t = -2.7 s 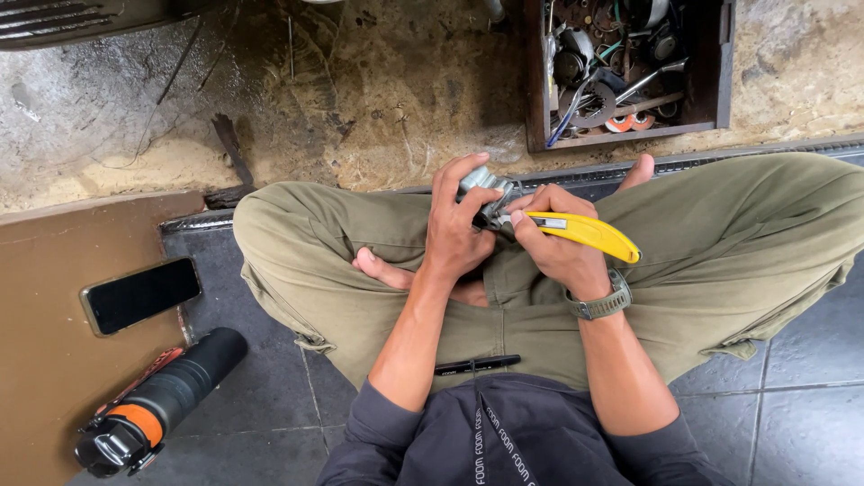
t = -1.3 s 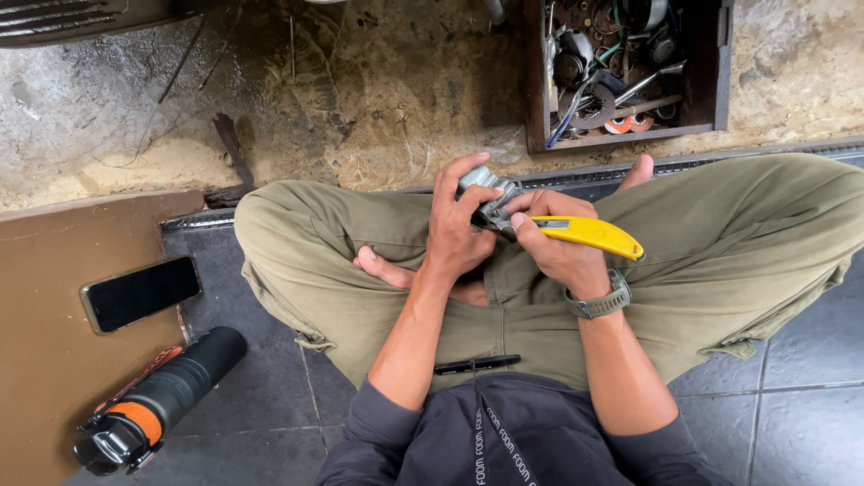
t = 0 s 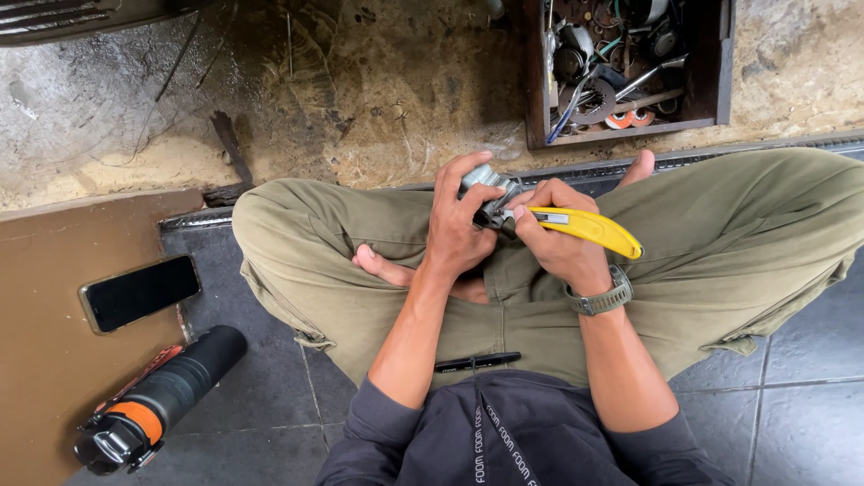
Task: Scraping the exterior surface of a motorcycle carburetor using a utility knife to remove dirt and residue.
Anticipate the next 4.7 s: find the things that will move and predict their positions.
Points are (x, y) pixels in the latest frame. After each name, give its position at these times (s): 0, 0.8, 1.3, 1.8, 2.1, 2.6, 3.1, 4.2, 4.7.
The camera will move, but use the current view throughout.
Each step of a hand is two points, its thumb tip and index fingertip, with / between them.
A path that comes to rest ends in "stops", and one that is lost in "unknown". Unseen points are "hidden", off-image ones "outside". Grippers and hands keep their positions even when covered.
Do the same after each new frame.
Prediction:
grey metal carburetor: (490, 194) (489, 193) (482, 190) (488, 181) (481, 173) (477, 168) (476, 178) stops
yellow utility knife: (581, 224) (578, 224) (576, 233) (599, 216) (603, 201) (597, 199) (573, 226) (563, 235) (570, 225)
left hand: (494, 205)/(502, 194) (496, 204)/(502, 193) (500, 195)/(497, 187) (505, 193)/(479, 146) (503, 170)/(467, 143) (501, 157)/(462, 143) (495, 165)/(465, 150) (494, 170)/(461, 159) (500, 176)/(470, 153)
right hand: (517, 205)/(530, 220) (512, 206)/(533, 230) (513, 207)/(529, 226) (548, 191)/(551, 201) (559, 182)/(557, 190) (547, 182)/(549, 189) (514, 190)/(522, 191) (507, 197)/(517, 202) (514, 195)/(526, 194)

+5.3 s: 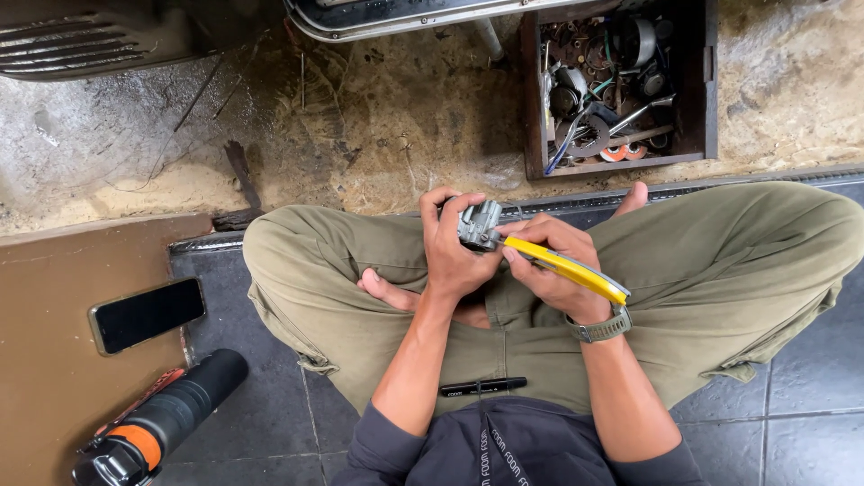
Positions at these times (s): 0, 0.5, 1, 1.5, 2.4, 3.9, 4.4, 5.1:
yellow utility knife: (566, 266) (566, 265) (567, 266) (565, 268) (560, 287) (549, 288) stops
left hand: (505, 230)/(481, 198) (505, 232)/(483, 201) (505, 233)/(483, 201) (503, 236)/(482, 200) (504, 241)/(485, 204) (511, 245)/(487, 202) stops
right hand: (505, 248)/(515, 244) (505, 248)/(515, 245) (505, 250)/(515, 247) (505, 248)/(514, 246) (501, 260)/(509, 252) (489, 261)/(500, 252) stops

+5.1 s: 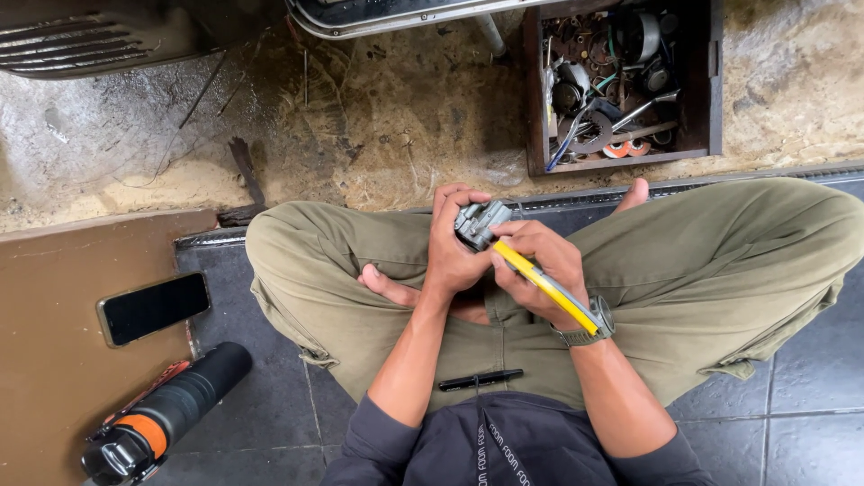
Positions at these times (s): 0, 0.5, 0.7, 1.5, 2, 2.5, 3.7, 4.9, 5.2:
yellow utility knife: (545, 283) (544, 283) (544, 282) (541, 285) (545, 283) (543, 283) (546, 284) (566, 262) (566, 261)
right hand: (490, 252)/(502, 245) (489, 253)/(501, 247) (488, 249)/(501, 244) (486, 253)/(498, 247) (492, 249)/(505, 244) (490, 250)/(502, 245) (489, 256)/(503, 248) (507, 246)/(518, 247) (506, 246)/(518, 248)

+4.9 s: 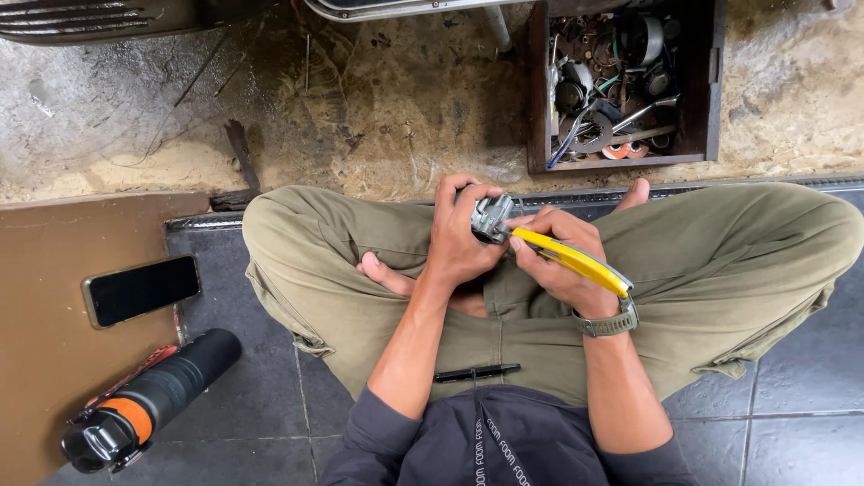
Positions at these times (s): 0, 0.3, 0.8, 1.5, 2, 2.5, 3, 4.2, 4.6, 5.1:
yellow utility knife: (571, 255) (571, 254) (575, 249) (574, 244) stops
left hand: (508, 233)/(498, 193) (509, 235)/(499, 194) (509, 232)/(502, 193) (506, 233)/(503, 192) (508, 231)/(503, 192) (503, 235)/(502, 190) (503, 233)/(502, 189) (502, 227)/(500, 184) (509, 213)/(498, 182) (509, 214)/(498, 183)
right hand: (514, 237)/(524, 239) (513, 237)/(524, 240) (513, 235)/(526, 239) (515, 228)/(527, 238) (514, 226)/(525, 240) (515, 218)/(526, 239) (513, 226)/(525, 241) (518, 222)/(528, 239) stops

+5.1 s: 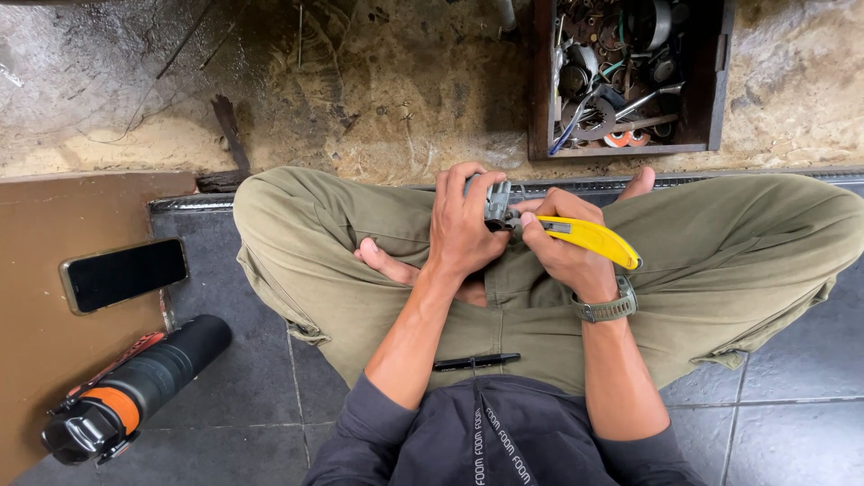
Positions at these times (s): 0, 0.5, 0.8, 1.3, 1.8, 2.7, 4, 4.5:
yellow utility knife: (582, 234) (583, 232) (606, 227) (629, 218) (577, 246) (572, 245) (562, 248) (560, 248)
left hand: (512, 208)/(502, 176) (512, 210)/(502, 177) (513, 208)/(499, 174) (523, 205)/(495, 173) (513, 200)/(491, 155) (515, 207)/(495, 160) stops
right hand: (523, 214)/(534, 229) (526, 215)/(536, 230) (547, 203)/(555, 220) (595, 190)/(585, 204) (516, 224)/(527, 212) (519, 211)/(525, 210) (512, 210)/(521, 213) (507, 215)/(519, 218)

